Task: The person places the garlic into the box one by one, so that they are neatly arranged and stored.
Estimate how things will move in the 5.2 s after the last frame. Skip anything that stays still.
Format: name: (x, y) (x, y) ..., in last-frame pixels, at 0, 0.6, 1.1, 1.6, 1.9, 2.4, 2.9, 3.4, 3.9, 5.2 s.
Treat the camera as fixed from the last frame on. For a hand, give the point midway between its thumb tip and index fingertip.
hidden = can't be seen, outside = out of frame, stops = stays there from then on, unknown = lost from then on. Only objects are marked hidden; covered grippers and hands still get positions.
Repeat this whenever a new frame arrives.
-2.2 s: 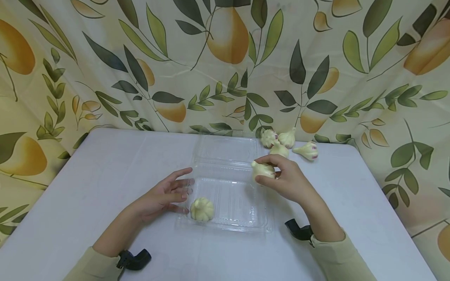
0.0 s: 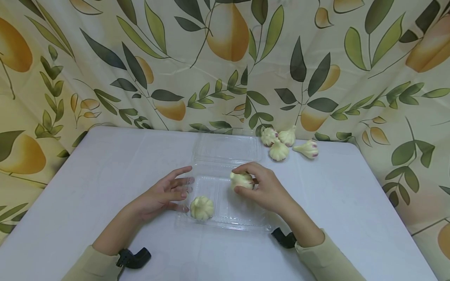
white garlic bulb: (242, 181) (240, 183) (230, 187) (218, 180) (211, 181) (213, 182) (210, 185) (208, 187) (208, 186) (204, 186)
right hand: (242, 181) (240, 183) (229, 187) (217, 179) (212, 179) (215, 180) (214, 183) (216, 186) (217, 182) (218, 180)

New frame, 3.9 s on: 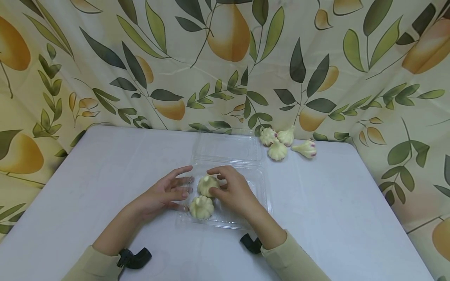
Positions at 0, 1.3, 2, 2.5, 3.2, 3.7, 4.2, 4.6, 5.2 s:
right hand: (217, 181) (218, 180) (225, 176) (229, 172) (230, 172) (255, 156) (271, 148) (279, 144) (289, 142)

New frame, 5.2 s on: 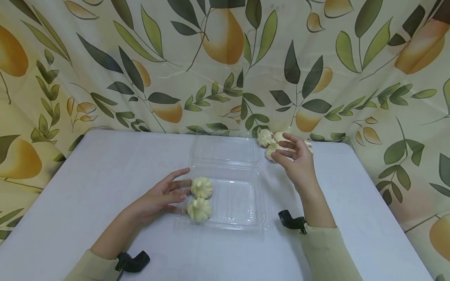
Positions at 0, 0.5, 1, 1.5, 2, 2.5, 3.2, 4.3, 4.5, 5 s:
white garlic bulb: (273, 152) (273, 152) (274, 152) (273, 155) (271, 155) (267, 157) (268, 164) (268, 164) (272, 161) (274, 157)
right hand: (285, 143) (287, 147) (286, 149) (284, 152) (278, 157) (276, 161) (280, 157) (276, 160) (279, 157) (281, 152)

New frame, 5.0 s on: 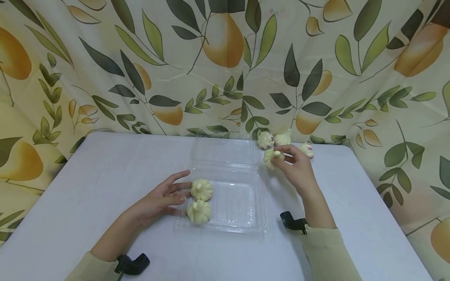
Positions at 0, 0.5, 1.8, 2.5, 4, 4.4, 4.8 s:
white garlic bulb: (273, 159) (271, 158) (257, 162) (249, 170) (226, 190) (217, 202) (219, 200)
right hand: (281, 154) (280, 154) (265, 161) (257, 171) (230, 194) (219, 204) (220, 203)

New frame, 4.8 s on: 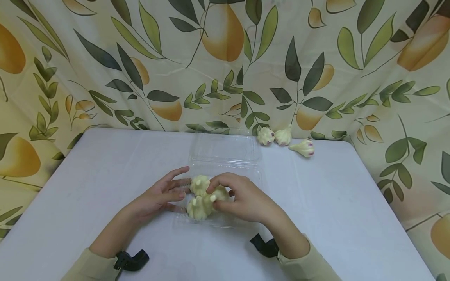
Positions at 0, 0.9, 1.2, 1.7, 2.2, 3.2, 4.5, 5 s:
right hand: (219, 199) (226, 195) (226, 197) (224, 197) (222, 194) (294, 146) (314, 139) (305, 143)

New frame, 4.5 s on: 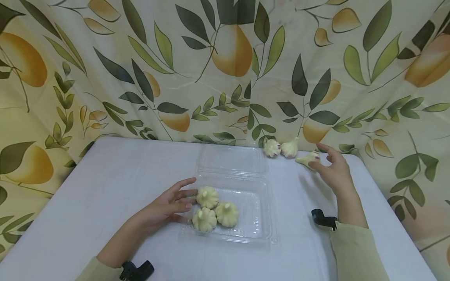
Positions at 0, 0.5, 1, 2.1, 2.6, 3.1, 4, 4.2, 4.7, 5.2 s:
purple-streaked garlic bulb: (309, 160) (309, 160) (312, 162) (308, 171) (305, 174) (303, 173) (302, 163) (302, 164) (291, 166) (284, 167)
right hand: (321, 152) (312, 157) (315, 160) (309, 168) (305, 173) (304, 173) (300, 159) (299, 158) (293, 160) (288, 161)

